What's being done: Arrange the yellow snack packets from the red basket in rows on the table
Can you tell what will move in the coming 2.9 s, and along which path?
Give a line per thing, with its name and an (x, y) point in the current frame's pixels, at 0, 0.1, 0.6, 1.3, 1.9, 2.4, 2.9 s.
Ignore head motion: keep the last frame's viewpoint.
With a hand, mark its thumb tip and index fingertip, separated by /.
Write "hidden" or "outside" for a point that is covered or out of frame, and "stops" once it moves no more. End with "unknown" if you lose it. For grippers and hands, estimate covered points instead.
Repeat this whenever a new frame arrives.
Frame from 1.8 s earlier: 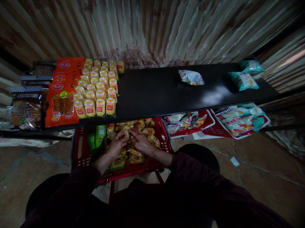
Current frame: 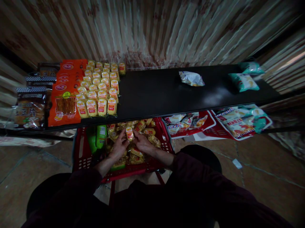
yellow snack packet: (130, 134) (130, 134) (132, 134) (134, 109) (131, 86) (129, 76) (128, 70)
left hand: (130, 141)/(126, 129) (130, 142)/(126, 128) (131, 142)/(129, 129) (131, 119)/(132, 107) (129, 93)/(131, 85) (130, 81)/(131, 79) (129, 75)/(130, 72)
right hand: (133, 139)/(129, 129) (133, 139)/(129, 129) (135, 139)/(131, 129) (138, 117)/(136, 105) (133, 94)/(132, 84) (130, 85)/(130, 77) (130, 78)/(130, 72)

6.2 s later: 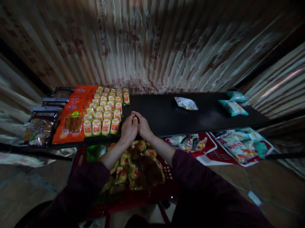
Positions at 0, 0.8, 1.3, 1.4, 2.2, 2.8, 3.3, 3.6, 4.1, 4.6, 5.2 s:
yellow snack packet: hidden hidden (132, 176) (132, 176) (132, 177) (131, 179) (128, 177) (129, 180) (127, 182) (126, 179) (130, 181)
left hand: (134, 119)/(136, 115) (130, 167)/(133, 163) (129, 172)/(130, 166) (130, 173)/(130, 165) (131, 173)/(130, 166) (131, 166)/(128, 166) (130, 163)/(127, 163) (132, 167)/(130, 165) (128, 169)/(129, 165) (122, 169)/(122, 169) (124, 164)/(123, 163)
right hand: (133, 120)/(130, 113) (136, 169)/(131, 160) (140, 170)/(135, 170) (140, 171)/(136, 173) (138, 170)/(136, 173) (136, 168)/(134, 170) (136, 164)/(132, 163) (131, 168)/(130, 166) (129, 173)/(129, 172) (133, 173)/(132, 174) (131, 171)/(130, 169)

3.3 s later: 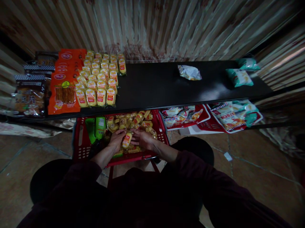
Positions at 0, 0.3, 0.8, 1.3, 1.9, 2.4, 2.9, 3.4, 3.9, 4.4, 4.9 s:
yellow snack packet: (127, 141) (127, 143) (126, 145) (125, 142) (129, 144) (128, 140) (128, 136) (129, 132) (130, 125) (129, 123) (128, 122)
left hand: (128, 131)/(126, 131) (130, 133)/(128, 132) (127, 135)/(127, 133) (121, 136)/(121, 136) (123, 132)/(122, 131) (124, 137)/(122, 133) (126, 136)/(126, 130) (132, 136)/(130, 128) (133, 132)/(128, 122) (131, 127)/(130, 119) (130, 124)/(129, 119)
right hand: (134, 131)/(131, 131) (130, 134)/(129, 133) (128, 138)/(128, 137) (131, 138)/(131, 139) (130, 137)/(129, 136) unknown

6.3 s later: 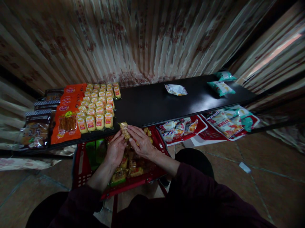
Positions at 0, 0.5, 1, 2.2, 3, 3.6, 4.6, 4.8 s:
yellow snack packet: (125, 130) (125, 128) (125, 129) (126, 130) (124, 126) (124, 121) (123, 110) (123, 108)
left hand: (124, 135)/(125, 128) (126, 136)/(124, 127) (128, 136)/(122, 126) (124, 139)/(122, 129) (124, 135)/(122, 125) (123, 129)/(121, 120) (125, 117)/(123, 109) (125, 113)/(123, 106)
right hand: (131, 140)/(126, 129) (130, 139)/(127, 128) (130, 138)/(127, 128) (131, 137)/(128, 127) (129, 134)/(127, 125) (127, 128)/(126, 119) (128, 117)/(124, 109) (127, 114)/(123, 107)

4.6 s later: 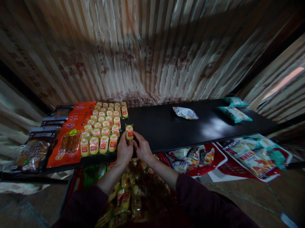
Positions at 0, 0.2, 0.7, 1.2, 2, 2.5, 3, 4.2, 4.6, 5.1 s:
yellow snack packet: (129, 132) (129, 129) (128, 123) (128, 121) (126, 114) (126, 114) (126, 114) (125, 114) stops
left hand: (131, 141)/(129, 130) (130, 136)/(129, 128) (130, 127)/(128, 122) (129, 125)/(128, 122) (129, 117)/(127, 114) unknown
right hand: (134, 141)/(130, 132) (133, 137)/(129, 129) (130, 131)/(128, 123) (130, 129)/(128, 121) (129, 120)/(128, 115) unknown

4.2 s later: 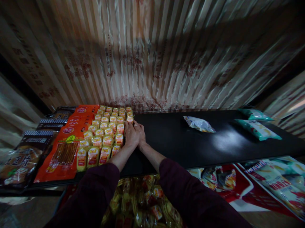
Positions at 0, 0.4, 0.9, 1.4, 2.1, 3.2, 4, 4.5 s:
yellow snack packet: hidden hidden hidden hidden hidden (139, 222) (135, 217) (137, 216)
left hand: (140, 130)/(139, 123) (141, 129)/(139, 121) (135, 141)/(137, 135) (135, 195)/(138, 180) outside/(138, 214) (133, 219)/(135, 206) (136, 225)/(133, 200) (132, 223)/(133, 200)
right hand: (132, 129)/(129, 123) (134, 128)/(130, 123) (136, 143)/(132, 134) (139, 191)/(133, 177) outside/(138, 212) (138, 216)/(134, 211) unknown

